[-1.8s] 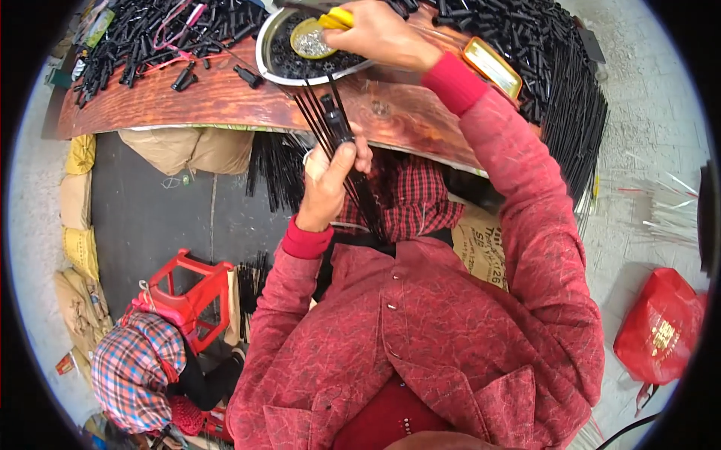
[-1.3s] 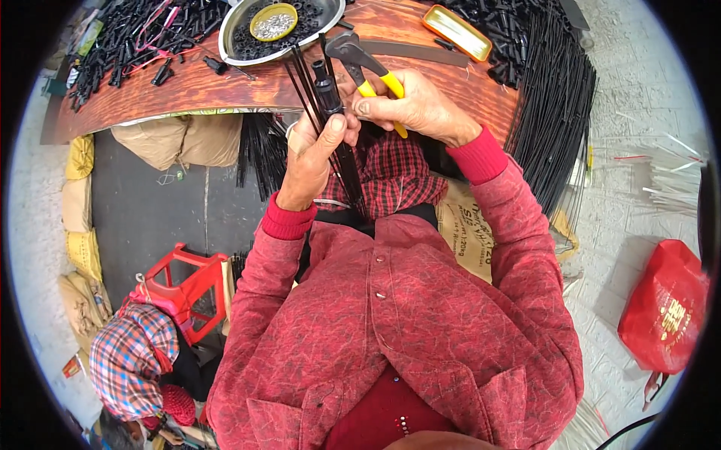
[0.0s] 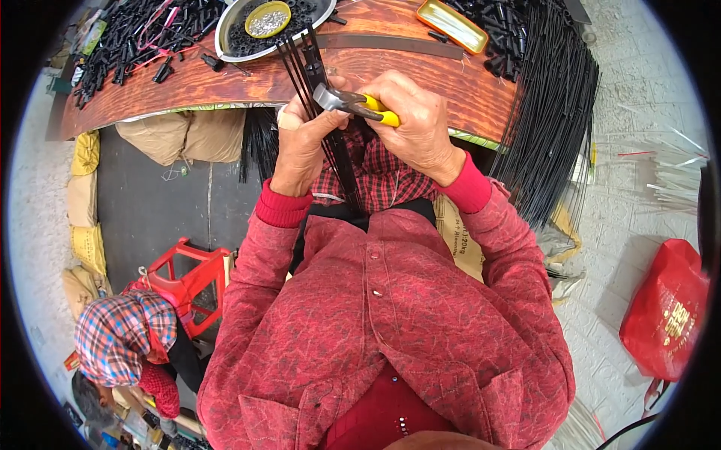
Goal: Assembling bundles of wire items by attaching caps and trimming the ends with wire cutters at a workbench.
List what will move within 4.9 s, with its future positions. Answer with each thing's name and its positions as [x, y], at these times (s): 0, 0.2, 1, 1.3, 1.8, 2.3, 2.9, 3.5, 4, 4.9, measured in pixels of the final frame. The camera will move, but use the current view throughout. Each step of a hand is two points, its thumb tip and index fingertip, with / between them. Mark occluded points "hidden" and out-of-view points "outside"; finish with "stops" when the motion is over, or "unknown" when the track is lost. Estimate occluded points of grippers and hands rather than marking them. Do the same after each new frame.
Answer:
yellow-handled wire cutters: [360, 106] [373, 83] [396, 101] [397, 104] [395, 107] [395, 111] [390, 113] [392, 125] [366, 104] [380, 89]
left hand: [345, 105]/[340, 84] [347, 108]/[342, 86] [356, 112]/[349, 91] [354, 112]/[348, 90] [354, 116]/[350, 94] [352, 118]/[349, 96] [346, 118]/[346, 94] [343, 126]/[345, 98] [343, 113]/[341, 92] [335, 109]/[348, 84]
right hand: [362, 110]/[364, 97] [367, 109]/[368, 99] [400, 116]/[400, 122] [400, 114]/[400, 124] [395, 122]/[392, 129] [394, 125]/[386, 136] [384, 125]/[386, 138] [374, 128]/[400, 160] [360, 121]/[364, 104] [352, 101]/[345, 103]

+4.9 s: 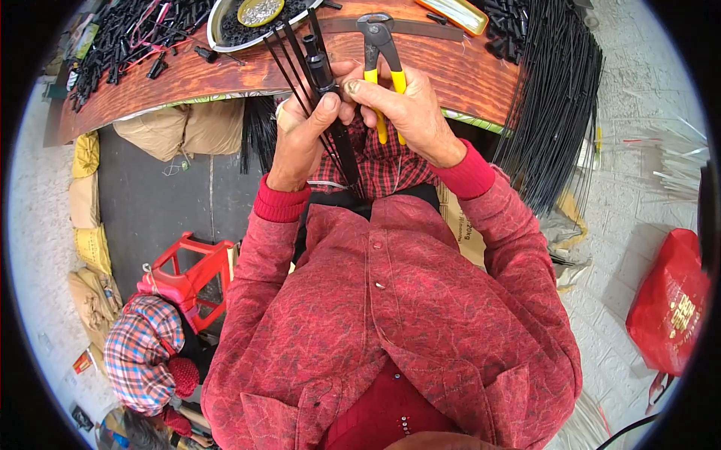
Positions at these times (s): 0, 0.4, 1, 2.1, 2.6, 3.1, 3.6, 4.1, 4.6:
yellow-handled wire cutters: [383, 72] [380, 71] [378, 70] [370, 57] [377, 69] [403, 100] [402, 106] [401, 106] [402, 100]
right hand: [354, 85]/[346, 87] [350, 88]/[347, 93] [348, 84]/[342, 83] [350, 83]/[343, 81] [350, 88]/[347, 101] [398, 110]/[382, 111] [399, 121]/[380, 116] [396, 118]/[384, 121] [403, 102]/[411, 91]

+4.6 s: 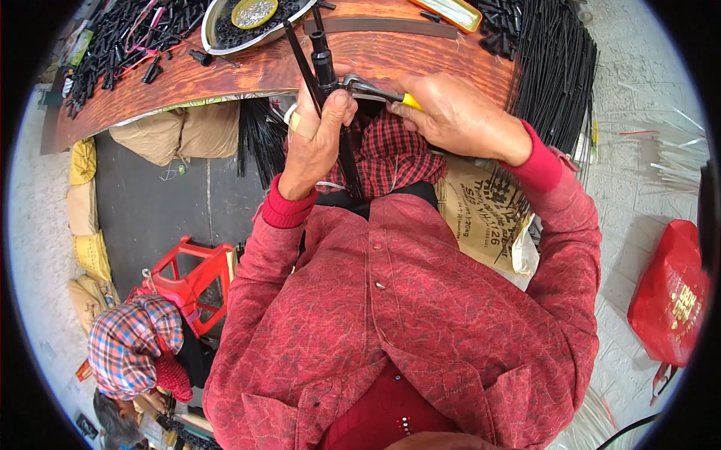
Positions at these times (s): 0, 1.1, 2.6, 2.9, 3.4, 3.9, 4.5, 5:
yellow-handled wire cutters: [397, 98] [397, 107] [397, 83] [392, 88] [384, 94] [423, 62] [440, 64] [440, 64]
bundle of black wire ribs: [336, 115] [338, 117] [335, 118] [335, 122] [330, 112] [384, 106] [177, 133] [555, 190]
left hand: [342, 91]/[346, 71] [343, 94]/[348, 78] [321, 81]/[352, 79] [320, 86]/[345, 80] [315, 69]/[343, 63] [390, 106]/[401, 114] [26, 194]/[56, 150] [390, 130]/[413, 137]
right hand: [397, 100]/[405, 89] [388, 117]/[393, 136] [393, 97]/[405, 101] [389, 102]/[404, 106] [368, 102]/[373, 112] [421, 73]/[434, 55] [406, 197]/[403, 183] [612, 208]/[568, 224]

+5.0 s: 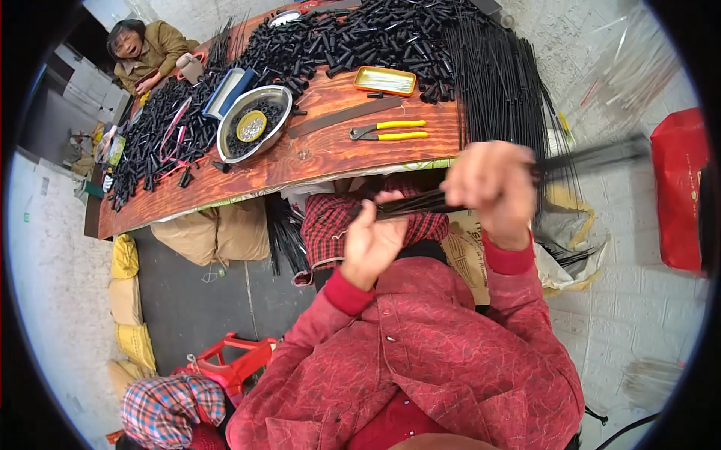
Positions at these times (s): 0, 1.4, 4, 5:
bundle of black wire ribs: [496, 182] [340, 142] [321, 152] [317, 160]
left hand: [362, 197]/[379, 197] [325, 90]/[304, 63] [305, 112]/[293, 108] [291, 121]/[287, 117]
right hand: [513, 152]/[488, 195] [320, 150]/[322, 163] [320, 82]/[313, 97] [306, 122]/[303, 113]

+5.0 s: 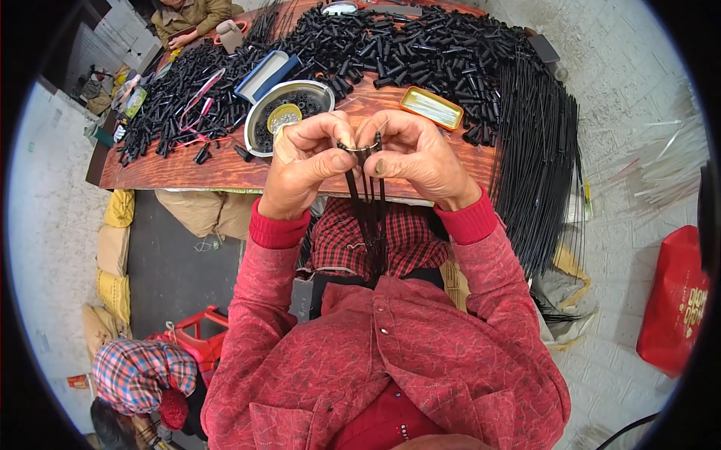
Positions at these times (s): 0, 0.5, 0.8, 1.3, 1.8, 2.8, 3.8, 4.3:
bundle of black wire ribs: [370, 209] [358, 227] [350, 200] [352, 178] [357, 176] [368, 186] [360, 193] [357, 193]
small round black plastic cap: hidden hidden hidden hidden hidden hidden [325, 102] [331, 118]
left hand: [352, 161]/[346, 151] [357, 246]/[336, 224] [344, 205]/[323, 186] [277, 134]/[277, 129] [290, 147]/[287, 142] [295, 118]/[301, 119] [310, 94]/[331, 89] [308, 106]/[329, 105]
right hand: [368, 167]/[363, 150] [361, 241]/[357, 225] [349, 199]/[343, 188] [371, 148]/[363, 145] [375, 142]/[366, 143] [378, 142]/[366, 139] [348, 138]/[333, 142] [343, 139]/[332, 143]

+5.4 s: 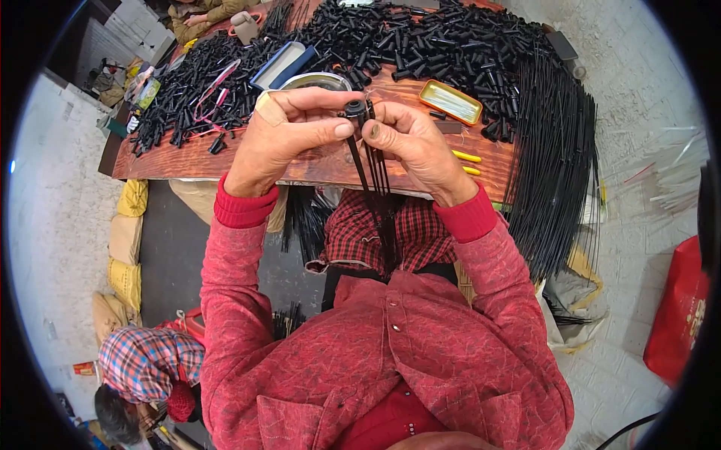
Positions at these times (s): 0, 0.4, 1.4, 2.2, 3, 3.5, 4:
bundle of black wire ribs: [376, 187] [375, 186] [376, 186] [373, 194] [371, 180] [367, 179] [363, 180]
small round black plastic cap: [355, 109] [353, 111] [357, 109] [356, 122] [346, 98] [342, 100] [332, 100]
left hand: [349, 128]/[356, 97] [352, 130]/[356, 98] [352, 125]/[358, 98] [345, 139]/[353, 114] [341, 107]/[346, 88] [339, 107]/[344, 86] [332, 108]/[334, 79]
right hand: [366, 125]/[354, 131] [364, 127]/[354, 128] [370, 125]/[355, 127] [369, 138]/[350, 140] [342, 122]/[349, 125] [351, 121]/[357, 127] [342, 118]/[354, 131]

